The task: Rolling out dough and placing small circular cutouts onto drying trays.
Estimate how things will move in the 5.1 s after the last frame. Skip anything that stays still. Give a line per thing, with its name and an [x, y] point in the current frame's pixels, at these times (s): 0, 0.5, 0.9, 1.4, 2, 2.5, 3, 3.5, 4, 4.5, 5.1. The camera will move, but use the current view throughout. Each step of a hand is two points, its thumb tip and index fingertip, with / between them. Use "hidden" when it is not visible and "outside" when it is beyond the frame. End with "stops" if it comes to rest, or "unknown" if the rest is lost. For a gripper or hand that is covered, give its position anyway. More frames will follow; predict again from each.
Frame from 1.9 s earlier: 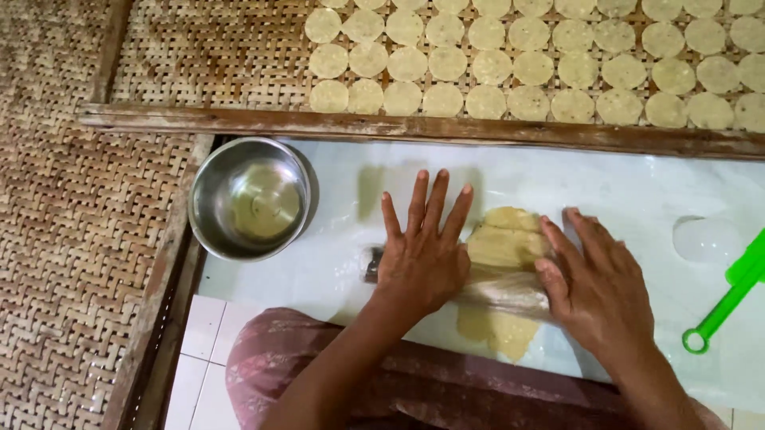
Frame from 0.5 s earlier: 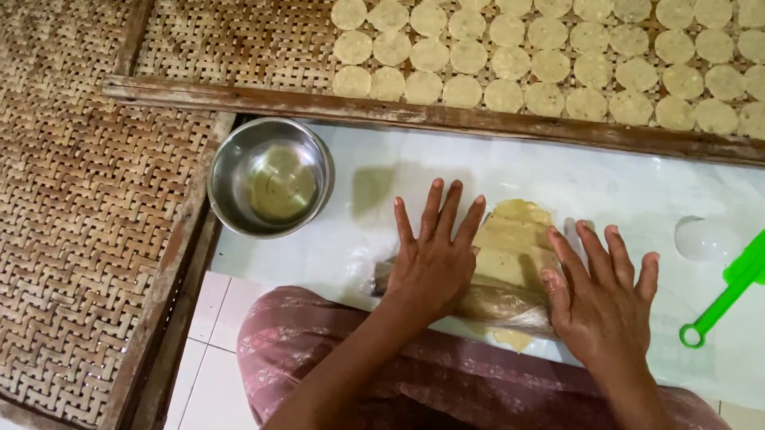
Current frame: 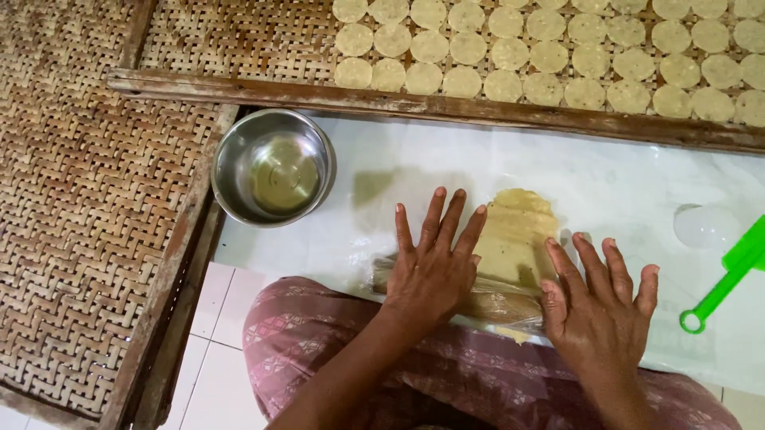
plastic-wrapped wooden rolling pin: [484, 299] [484, 313] [489, 250] [480, 277] [471, 307] [485, 264] [500, 240] [506, 208] [504, 215] [490, 242] [488, 285]
left hand: [476, 262]/[480, 208] [481, 292]/[479, 239] [480, 191]/[506, 140] [480, 236]/[470, 187] [441, 330]/[455, 286] [483, 267]/[462, 205] [489, 205]/[490, 147] [484, 152]/[492, 92] [479, 163]/[491, 103] [470, 228]/[457, 184] [464, 310]/[449, 261]
right hand: [546, 282]/[552, 246] [553, 299]/[555, 267] [555, 203]/[562, 186] [540, 261]/[544, 232] [527, 345]/[530, 285] [545, 276]/[553, 247] [570, 216]/[581, 177] [585, 160]/[586, 146] [575, 173]/[578, 159] [564, 235]/[576, 198] [545, 322]/[598, 284]

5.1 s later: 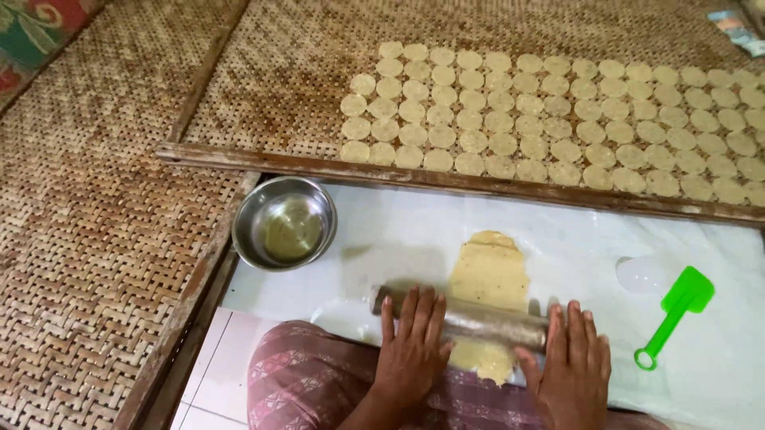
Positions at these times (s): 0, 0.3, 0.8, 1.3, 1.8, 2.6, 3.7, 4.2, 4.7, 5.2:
plastic-wrapped wooden rolling pin: [471, 319] [476, 304] [479, 261] [479, 276] [465, 329] [468, 275] [475, 229] [477, 210] [476, 235] [481, 284]
left hand: [452, 345]/[437, 298] [461, 312]/[440, 267] [470, 224]/[458, 180] [472, 254]/[459, 208] [437, 338]/[435, 305] [461, 289]/[454, 236] [465, 197]/[464, 153] [470, 167]/[473, 123] [468, 224]/[471, 178] [468, 322]/[453, 265]
right hand: [522, 351]/[558, 312] [526, 315]/[559, 282] [526, 231]/[543, 198] [523, 263]/[538, 228] [527, 360]/[527, 313] [509, 291]/[530, 250] [515, 198]/[531, 164] [513, 167]/[529, 138] [512, 219]/[528, 181] [515, 312]/[547, 266]

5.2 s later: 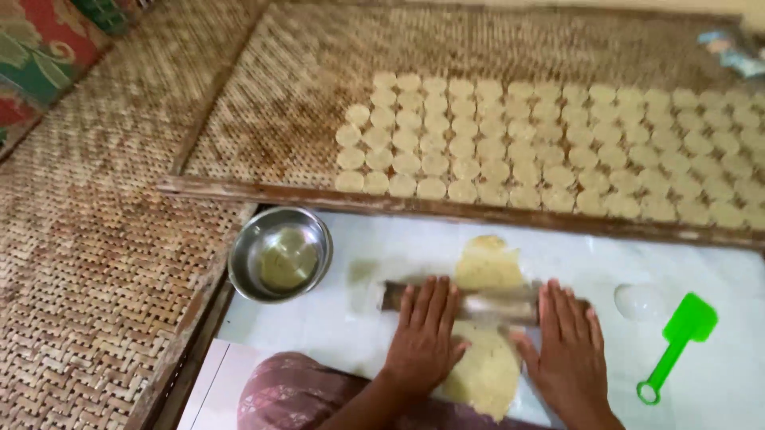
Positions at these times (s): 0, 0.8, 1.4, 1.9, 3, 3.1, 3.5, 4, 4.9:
plastic-wrapped wooden rolling pin: [480, 307] [478, 257] [474, 300] [472, 334] [476, 258] [478, 255] [478, 248] [478, 237] [484, 259]
left hand: [468, 347]/[451, 288] [471, 203]/[481, 165] [464, 290]/[448, 245] [454, 352]/[450, 304] [470, 252]/[464, 202] [466, 245]/[465, 198] [465, 227]/[468, 186] [464, 206]/[465, 164] [468, 265]/[463, 224]
right hand: [516, 336]/[548, 289] [515, 213]/[528, 179] [517, 295]/[528, 256] [523, 359]/[539, 313] [524, 249]/[528, 216] [524, 244]/[529, 210] [523, 230]/[530, 195] [524, 207]/[534, 174] [530, 261]/[543, 226]

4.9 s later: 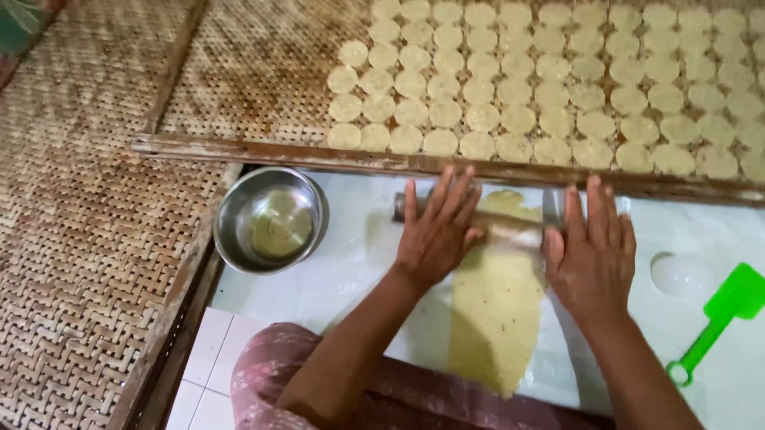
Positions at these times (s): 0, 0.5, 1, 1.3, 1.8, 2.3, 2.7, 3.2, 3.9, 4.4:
plastic-wrapped wooden rolling pin: [500, 228] [500, 239] [490, 249] [486, 260] [480, 289] [480, 287] [481, 302] [476, 319] [477, 325] [472, 335]
left hand: [481, 234]/[477, 188] [502, 207]/[496, 149] [481, 219]/[474, 165] [471, 238]/[453, 196] [463, 293]/[444, 242] [482, 245]/[473, 191] [477, 275]/[463, 235] [471, 307]/[455, 257] [470, 290]/[458, 243] [466, 307]/[455, 261]
right hand: [553, 232]/[572, 191] [569, 223]/[582, 182] [551, 232]/[564, 192] [557, 253]/[565, 217] [548, 309]/[565, 263] [546, 255]/[558, 211] [545, 283]/[546, 242] [544, 316]/[548, 270] [540, 303]/[542, 262] [536, 322]/[541, 280]

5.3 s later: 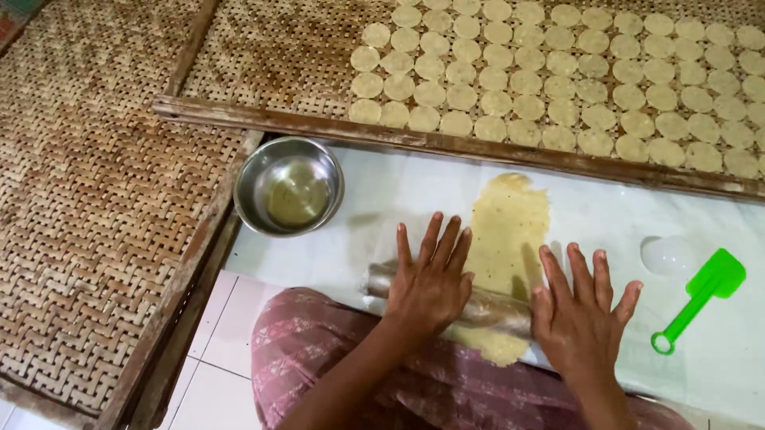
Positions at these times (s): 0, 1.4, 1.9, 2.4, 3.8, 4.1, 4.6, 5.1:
plastic-wrapped wooden rolling pin: [473, 306] [472, 301] [481, 263] [484, 206] [485, 223] [488, 207] [488, 191] [495, 185]
left hand: [470, 277]/[463, 230] [454, 322]/[453, 277] [496, 257]/[492, 199] [492, 156]/[497, 104] [484, 228]/[478, 165] [482, 198]/[486, 141] [483, 166]/[488, 119] [484, 151]/[488, 101]
right hand: [539, 289]/[545, 255] [517, 344]/[521, 288] [517, 270]/[535, 226] [531, 176]/[544, 138] [535, 229]/[545, 191] [541, 196]/[546, 159] [543, 169]/[557, 133] [545, 150]/[560, 118]

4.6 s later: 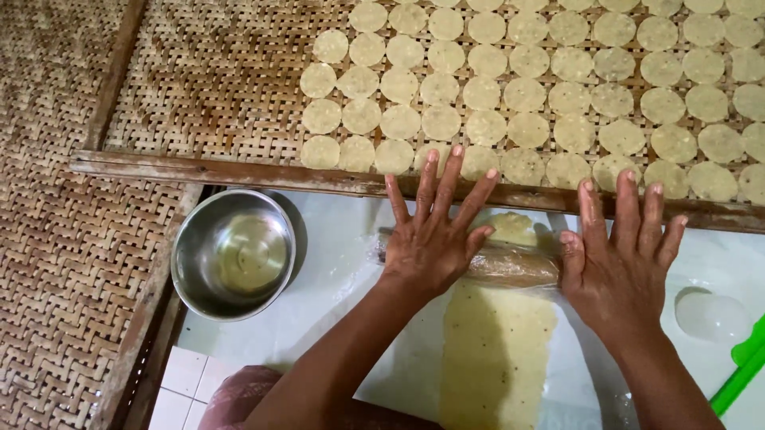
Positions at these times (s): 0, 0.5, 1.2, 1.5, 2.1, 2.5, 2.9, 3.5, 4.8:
plastic-wrapped wooden rolling pin: [497, 263] [506, 254] [506, 229] [507, 231] [499, 314] [487, 344] [497, 295] [503, 233] [503, 344]
left hand: [489, 230]/[493, 172] [491, 207]/[493, 150] [492, 170]/[497, 113] [497, 170]/[510, 111] [475, 329]/[458, 277] [449, 358]/[465, 319] [494, 286]/[484, 220] [494, 171]/[505, 115] [504, 278]/[493, 215]
right hand: [569, 234]/[587, 185] [572, 210]/[592, 162] [569, 172]/[586, 125] [564, 171]/[590, 116] [546, 341]/[580, 292] [562, 389]/[572, 339] [566, 294]/[594, 244] [573, 172]/[601, 123] [593, 284]/[625, 225]

